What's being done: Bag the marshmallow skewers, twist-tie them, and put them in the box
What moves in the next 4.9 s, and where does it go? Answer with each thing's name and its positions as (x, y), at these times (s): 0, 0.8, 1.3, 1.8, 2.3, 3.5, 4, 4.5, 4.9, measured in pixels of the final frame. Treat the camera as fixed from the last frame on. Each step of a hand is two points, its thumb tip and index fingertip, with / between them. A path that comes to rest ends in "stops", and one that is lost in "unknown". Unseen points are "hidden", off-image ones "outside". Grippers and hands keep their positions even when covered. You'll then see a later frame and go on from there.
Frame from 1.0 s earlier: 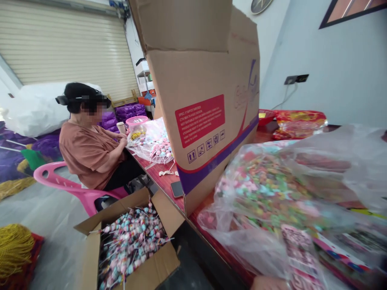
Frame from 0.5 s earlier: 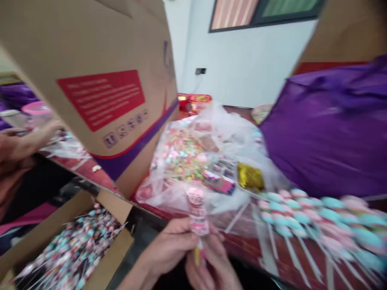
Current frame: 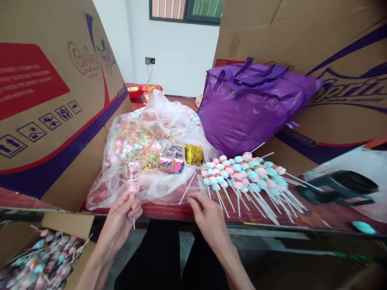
bagged pink marshmallow skewer: (133, 179) (158, 185) (148, 171) (155, 178) (156, 178) (177, 179) (212, 215) (228, 221) (257, 252)
gold twist tie: hidden hidden hidden hidden (195, 148) (171, 200) (201, 235) (219, 242) (253, 283)
left hand: (138, 193)/(138, 197) (153, 196)/(155, 203) (146, 182)/(143, 185) (148, 192)/(145, 195) (154, 192)/(153, 191) (172, 196)/(170, 204) (205, 229)/(202, 227) (223, 240)/(217, 238) (254, 273)/(244, 267)
right hand: (190, 200)/(185, 201) (196, 151)/(194, 151) (193, 153)/(193, 153) (193, 151)/(191, 154) (202, 152)/(198, 154) (176, 205)/(173, 211) (203, 231)/(199, 234) (220, 240)/(220, 248) (260, 289)/(248, 273)

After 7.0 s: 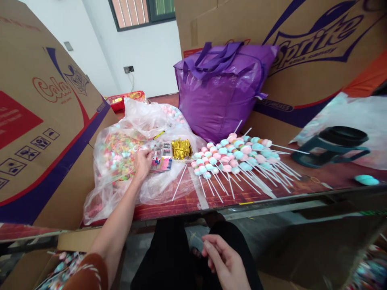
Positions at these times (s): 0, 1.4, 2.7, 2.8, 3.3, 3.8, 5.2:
clear printed candy bag: (154, 155) (206, 227) (173, 191) (177, 194) (183, 202) (176, 189) (179, 194)
blue, white and pink marshmallow skewer: hidden hidden (210, 182) (202, 181) (201, 179) (215, 201) (205, 216)
left hand: (152, 152)/(154, 153) (196, 217)/(199, 217) (167, 183)/(167, 186) (171, 185)/(171, 188) (174, 193)/(178, 198) (164, 180)/(165, 186) (169, 179)/(169, 186)
right hand: (205, 239)/(200, 242) (211, 230)/(211, 238) (219, 206)/(216, 215) (214, 205)/(209, 214) (203, 201)/(210, 223) (232, 228)/(225, 241) (224, 239)/(229, 260)

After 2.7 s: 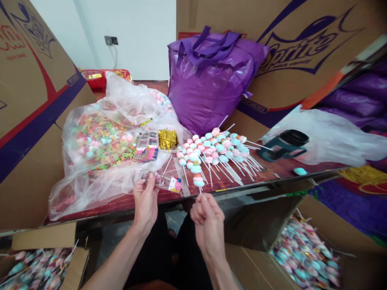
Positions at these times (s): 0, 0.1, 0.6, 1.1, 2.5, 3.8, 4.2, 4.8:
clear printed candy bag: (160, 180) (165, 183) (170, 191) (163, 178) (166, 183) (148, 172) (153, 168) (150, 178)
blue, white and pink marshmallow skewer: (197, 172) (190, 170) (188, 168) (199, 189) (189, 202) (158, 188) (157, 183) (157, 184)
left hand: (156, 173)/(154, 176) (160, 174)/(159, 177) (162, 182)/(165, 187) (151, 170)/(152, 176) (157, 169)/(156, 175) (155, 172)/(157, 177) (160, 176)/(164, 181) (154, 177)/(158, 180)
right hand: (204, 194)/(200, 202) (200, 193)/(194, 201) (189, 190)/(193, 209) (213, 212)/(205, 223) (205, 222)/(207, 239) (167, 210)/(164, 220) (163, 207)/(159, 218) (163, 202)/(160, 212)

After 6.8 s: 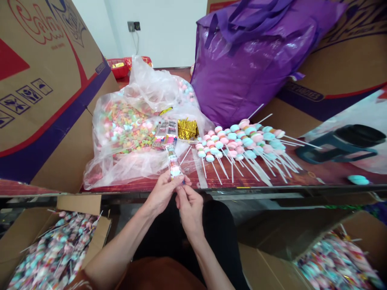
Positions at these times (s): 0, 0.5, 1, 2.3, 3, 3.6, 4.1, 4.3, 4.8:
clear printed candy bag: (174, 164) (169, 160) (150, 149) (172, 154) (164, 158) (148, 150) (141, 187) (148, 168) (205, 177)
blue, white and pink marshmallow skewer: (174, 167) (169, 162) (151, 150) (172, 156) (163, 158) (148, 152) (141, 187) (148, 168) (206, 179)
gold twist tie: hidden hidden hidden (161, 169) (153, 168) (148, 167) (155, 176) (170, 182) (214, 202)
left hand: (185, 174)/(185, 176) (180, 174)/(185, 174) (155, 163)/(161, 162) (165, 169)/(164, 173) (152, 171)/(153, 174) (149, 169)/(146, 170) (136, 162)/(151, 173) (141, 166)/(156, 183) (196, 185)/(197, 187)
right hand: (178, 185)/(178, 201) (178, 189)/(175, 201) (172, 161)/(173, 170) (163, 170)/(168, 174) unknown

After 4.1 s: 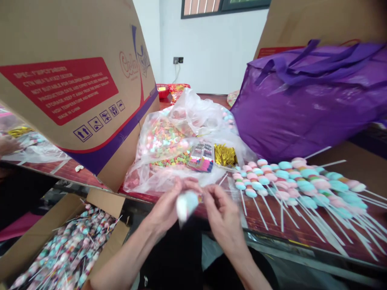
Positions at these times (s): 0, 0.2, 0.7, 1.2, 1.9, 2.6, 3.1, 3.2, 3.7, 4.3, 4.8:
clear printed candy bag: (186, 206) (197, 188) (253, 216) hidden hidden hidden hidden hidden hidden hidden hidden
blue, white and pink marshmallow skewer: (186, 206) (197, 188) (254, 218) hidden hidden hidden hidden hidden hidden hidden hidden
gold twist tie: (200, 198) (215, 210) (265, 251) hidden hidden hidden hidden hidden hidden hidden hidden
clear printed candy bag: hidden hidden hidden (205, 156) (220, 197) (243, 218) (229, 208) (233, 210) (230, 201) (220, 185) (218, 185)
pink and blue marshmallow skewer: hidden hidden hidden hidden hidden hidden hidden hidden hidden (302, 192) (265, 222)
left hand: (188, 180)/(198, 195) (193, 185)/(203, 207) (248, 223)/(248, 225) (206, 157)/(205, 158) (219, 200)/(217, 196) (213, 203)/(214, 208) (237, 208)/(229, 208) (239, 208)/(232, 211) (227, 192)/(216, 193) (215, 177)/(210, 184) (213, 177)/(210, 184)
right hand: (203, 191)/(201, 199) (208, 194)/(204, 200) (274, 261)/(265, 262) unknown

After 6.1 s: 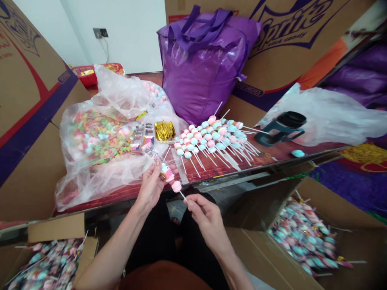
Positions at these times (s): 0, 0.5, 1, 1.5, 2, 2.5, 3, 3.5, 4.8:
clear printed candy bag: (159, 163) (164, 165) (174, 168) (163, 165) (132, 154) (137, 154) (145, 150) (165, 159) (169, 163)
pink and blue marshmallow skewer: (170, 177) (171, 176) (174, 170) (164, 167) (132, 156) (137, 155) (145, 152) (165, 159) (169, 164)
gold twist tie: hidden hidden hidden hidden hidden hidden (141, 167) (156, 172) (166, 182)
left hand: (164, 161)/(168, 166) (170, 166)/(172, 170) (182, 178)/(184, 183) (172, 179)/(179, 178) (134, 166)/(138, 169) (138, 165)/(141, 169) (145, 163)/(143, 165) (162, 174)/(160, 175) (169, 179)/(167, 180)
right hand: (187, 200)/(183, 205) (183, 198)/(181, 203) (180, 189)/(183, 192) (172, 184)/(172, 194) (163, 141)/(161, 147) (163, 130)/(163, 128) (152, 164)/(151, 167) (163, 173)/(163, 180) (173, 186)/(165, 181)

